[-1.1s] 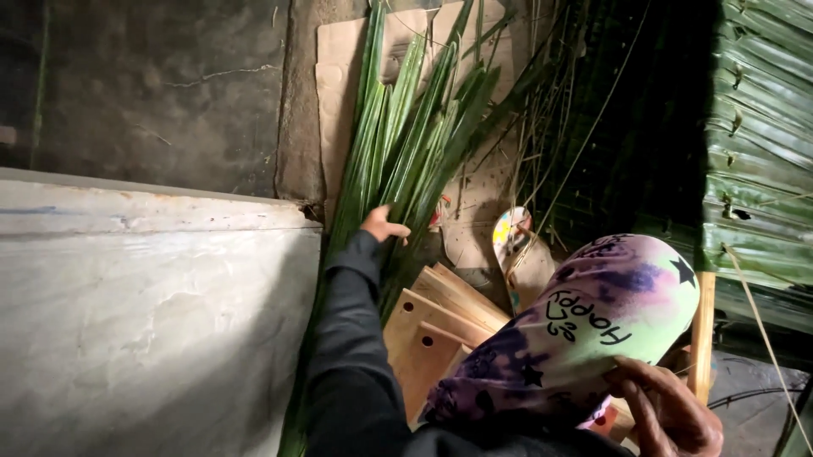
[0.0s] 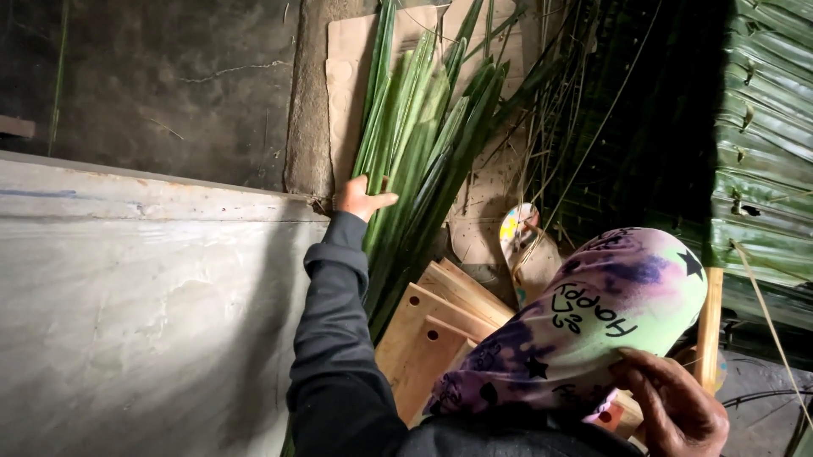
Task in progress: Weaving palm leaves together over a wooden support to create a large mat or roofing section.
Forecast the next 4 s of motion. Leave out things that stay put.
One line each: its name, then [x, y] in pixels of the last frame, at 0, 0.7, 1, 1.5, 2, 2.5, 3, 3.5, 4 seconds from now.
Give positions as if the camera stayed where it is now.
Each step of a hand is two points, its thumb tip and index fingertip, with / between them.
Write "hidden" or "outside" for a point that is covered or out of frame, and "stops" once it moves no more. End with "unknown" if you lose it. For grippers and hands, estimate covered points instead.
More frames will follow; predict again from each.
long green palm leaf: [391, 152] [388, 141] [664, 358] [653, 358] [635, 349] [607, 204] [588, 212] [601, 203] [620, 206]
long green palm leaf: hidden hidden hidden hidden [415, 161] [552, 254] [480, 189] [579, 210] [597, 202]
left hand: [390, 198]/[386, 186] [414, 200]/[369, 181] [549, 373]/[552, 326] [423, 238]/[413, 225] [391, 223]/[389, 216] [474, 285]/[470, 273] [457, 281]/[439, 280] [510, 286]/[496, 280] [535, 270]/[531, 244]
right hand: [630, 381]/[629, 357] [636, 387]/[633, 360] [595, 375]/[585, 330] [623, 372]/[607, 352] [610, 362]/[594, 347] [532, 263]/[531, 272] [536, 272]/[567, 215] [527, 276]/[542, 234] [554, 271]/[539, 252]

